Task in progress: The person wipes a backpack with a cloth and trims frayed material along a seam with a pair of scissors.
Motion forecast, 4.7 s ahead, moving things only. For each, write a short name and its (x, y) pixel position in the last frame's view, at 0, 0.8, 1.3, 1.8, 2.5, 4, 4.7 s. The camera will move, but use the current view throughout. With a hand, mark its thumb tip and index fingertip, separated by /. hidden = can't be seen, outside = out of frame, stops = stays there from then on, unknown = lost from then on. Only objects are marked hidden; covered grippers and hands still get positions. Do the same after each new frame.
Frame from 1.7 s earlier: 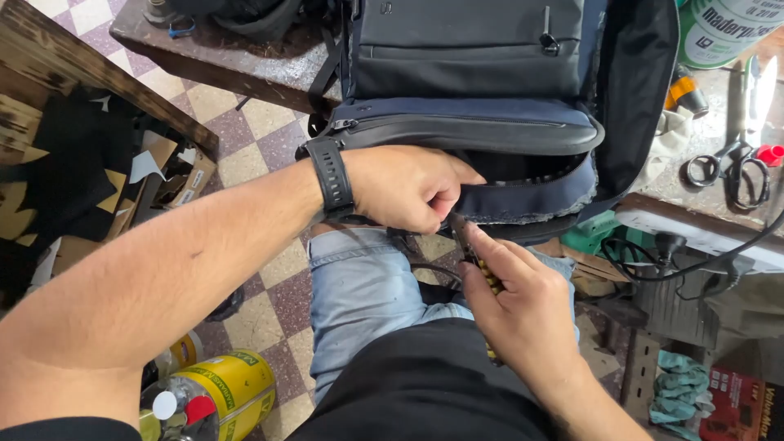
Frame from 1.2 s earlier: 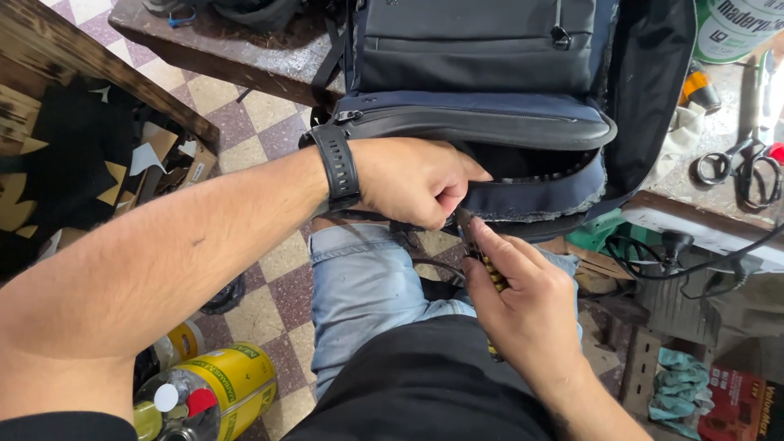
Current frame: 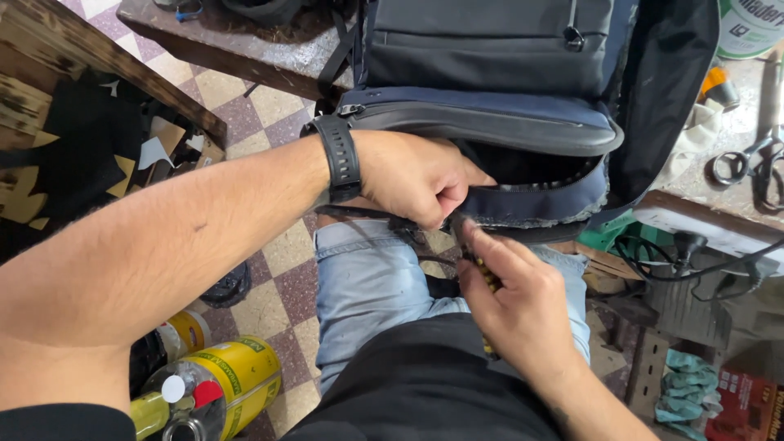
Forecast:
navy and black backpack: (505, 74) (503, 76) (489, 67) (474, 62) (502, 47) (498, 62) (498, 62)
yellow and black utility knife: (481, 269) (478, 267) (501, 287) (495, 227) (545, 208) hidden hidden
long black trim strip: (423, 251) (423, 251) (458, 241) (427, 220) (413, 230) (399, 348) outside
left hand: (426, 217)/(422, 218) (422, 209)/(412, 204) (429, 230)/(418, 236) (461, 224)/(429, 216) (413, 238)/(403, 255) (156, 308)/(197, 290) (657, 391)/(615, 347)
right hand: (467, 266)/(466, 227) (463, 264)/(459, 224) (489, 272)/(501, 232) (475, 197)/(506, 194) (557, 144)/(586, 151) (683, 402)/(677, 381) outside

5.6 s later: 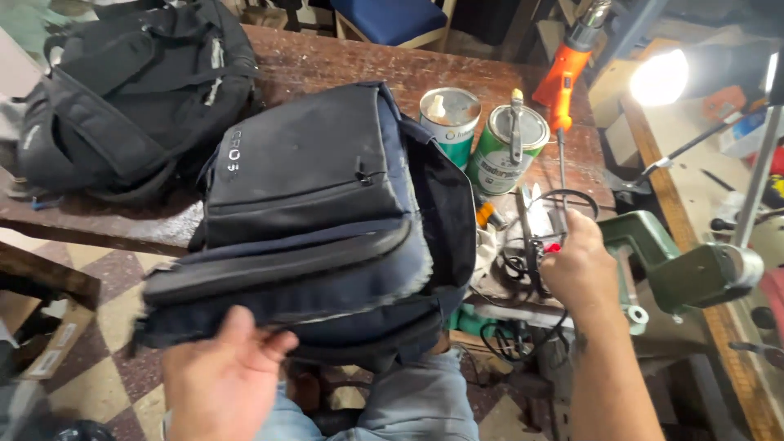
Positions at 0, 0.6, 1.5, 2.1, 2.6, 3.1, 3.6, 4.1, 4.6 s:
navy and black backpack: (321, 227) (298, 233) (291, 244) (184, 170) (194, 123) (209, 148) stops
yellow and black utility knife: hidden (535, 241) (528, 220) stops
long black trim strip: (557, 214) (573, 204) (569, 193) stops
off-white cloth: (485, 251) (485, 251) (485, 251) (485, 251) (485, 251) (462, 246) (435, 251) (446, 260) (404, 261)
left hand: (248, 319)/(232, 293) (168, 317)/(147, 287) (187, 343)/(187, 311) (35, 193)/(42, 141) (115, 188)/(135, 197) (264, 301)/(273, 294) (405, 213)/(435, 235) (456, 264)/(437, 201) (412, 221)/(409, 239)
right hand: (559, 263)/(571, 213) (529, 203)/(555, 195) (416, 206)/(409, 231) (316, 64)/(322, 40) (304, 65)/(302, 61) (476, 235)/(496, 231) (471, 241)/(475, 209) (507, 203)/(503, 176) (459, 230)/(473, 182)

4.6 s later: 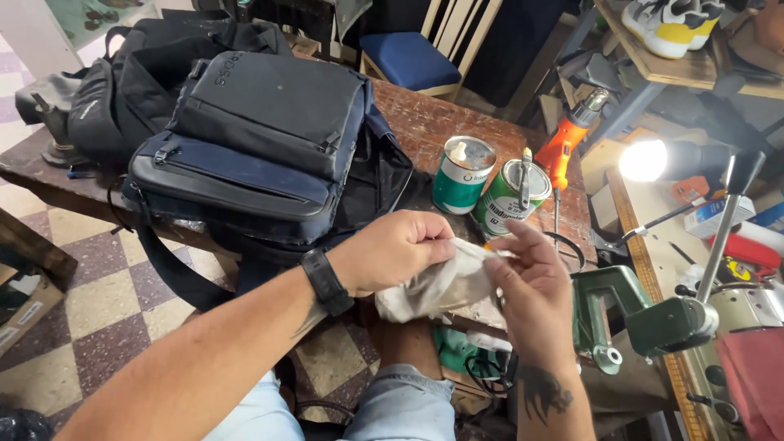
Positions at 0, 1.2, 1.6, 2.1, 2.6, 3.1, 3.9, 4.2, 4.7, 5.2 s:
off-white cloth: (441, 282) (420, 268) (452, 306) (479, 255) (514, 231) (481, 272) (440, 299) (443, 299) (447, 302) (453, 307)
teal and white can with spout: (463, 175) (463, 175) (463, 175) (465, 170) (471, 169) (413, 231) (427, 204) (435, 204) (449, 192) (464, 196)
left hand: (454, 248)/(451, 263) (396, 243)/(394, 234) (440, 292)/(444, 287) (475, 199)/(438, 152) (487, 183)/(455, 136) (445, 268)/(471, 208) (462, 259)/(485, 237) (466, 254)/(490, 236) (494, 253)/(502, 239) (506, 268)/(522, 246)
right hand: (489, 263)/(505, 224) (485, 263)/(481, 299) (509, 258)/(508, 285) (507, 254)/(504, 236) (559, 233)/(544, 224) (489, 265)/(477, 259) (485, 265)/(476, 251) (491, 264)/(478, 252) (495, 263)/(480, 252) (500, 269)/(486, 258)

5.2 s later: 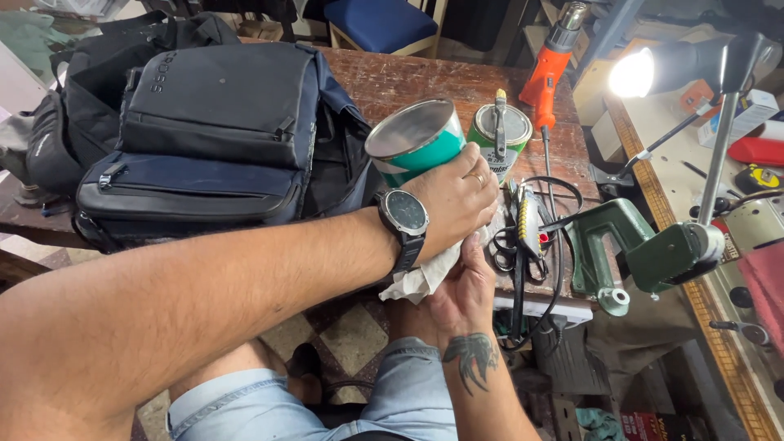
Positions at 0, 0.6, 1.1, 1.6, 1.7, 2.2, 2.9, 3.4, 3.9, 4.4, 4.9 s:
navy and black backpack: (218, 149) (218, 149) (218, 149) (218, 149) (218, 149) (218, 149) (243, 137) (250, 149) (232, 132) (227, 134) (223, 133)
off-white cloth: (426, 272) (434, 268) (485, 232) (507, 240) (491, 249) (362, 278) (383, 258) (395, 231) (319, 178) (295, 179) (290, 178)
teal and white can with spout: (423, 153) (423, 153) (437, 195) (442, 170) stops
left hand: (477, 222)/(491, 195) (475, 219)/(494, 195) (451, 230)/(467, 162) (458, 199)/(403, 145) (434, 222)/(433, 187) (339, 269)/(349, 261) (278, 200)/(268, 215) (275, 210)/(274, 200) (235, 193)/(243, 169) (242, 177)/(263, 168) (238, 184)/(256, 171)
right hand: (474, 223)/(459, 214) (481, 230)/(469, 221) (510, 217)/(505, 209) (535, 230)/(530, 207) (511, 245)/(512, 227) (375, 288)/(370, 258) (399, 243)/(402, 213) (416, 204)/(415, 189) (316, 163)/(310, 151) (300, 189)/(293, 184) (305, 196)/(286, 189)

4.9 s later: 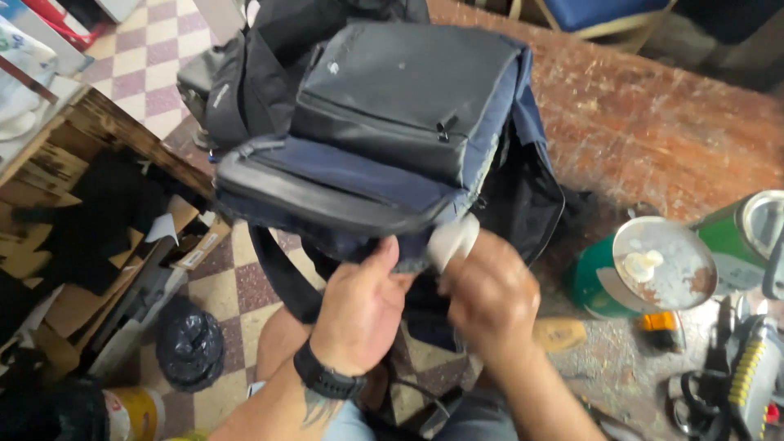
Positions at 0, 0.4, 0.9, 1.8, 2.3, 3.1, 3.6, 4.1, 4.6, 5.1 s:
navy and black backpack: (392, 157) (390, 157) (390, 155) (392, 154) (385, 153) (383, 155) (383, 154) (388, 157) (383, 166) (376, 164)
off-white cloth: (453, 243) (455, 241) (443, 253) (451, 216) (422, 238) (392, 257) (447, 200) (434, 210) (455, 196) (478, 171)
left hand: (393, 239)/(415, 219) (389, 239)/(416, 216) (381, 233)/(407, 204) (397, 228)/(408, 195) (373, 232)/(391, 196) (357, 224)/(424, 217) (360, 231)/(417, 207) (370, 253)/(374, 212) (356, 274)/(377, 311) (361, 283)/(381, 318)
right hand: (463, 270)/(444, 256) (446, 266)/(446, 251) (446, 272)/(435, 265) (463, 238)/(444, 217) (436, 257)/(413, 245) (397, 283)/(379, 266) (455, 220)/(433, 201) (448, 239)/(423, 223) (482, 231)/(451, 179) (491, 191)/(471, 157)

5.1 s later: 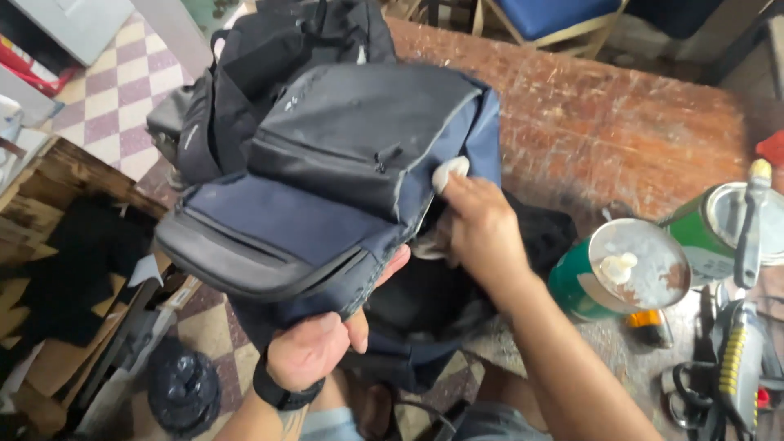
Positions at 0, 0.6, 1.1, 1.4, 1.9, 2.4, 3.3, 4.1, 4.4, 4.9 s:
navy and black backpack: (337, 202) (331, 210) (338, 210) (333, 205) (320, 211) (320, 224) (340, 218) (343, 213) (348, 213) (342, 216)
off-white cloth: (446, 190) (421, 265) (406, 235) (416, 232) (375, 306) (405, 294) (431, 300) (438, 291) (436, 309) (416, 308)
left hand: (335, 321)/(360, 352) (322, 328)/(335, 352) (349, 321)/(359, 349) (277, 284)/(299, 266) (307, 280)/(339, 282) (329, 287)/(326, 349) (372, 297)/(365, 327) (354, 299)/(387, 333) (357, 294)/(401, 296) (378, 304)/(403, 320)
right hand: (461, 208)/(437, 177) (447, 255)/(415, 215) (427, 264)/(402, 235) (414, 259)/(411, 232) (386, 343)/(371, 322) (415, 333)/(410, 318) (435, 333)/(426, 320) (451, 328)/(434, 300) (430, 342)/(422, 324) (405, 343)/(382, 324)

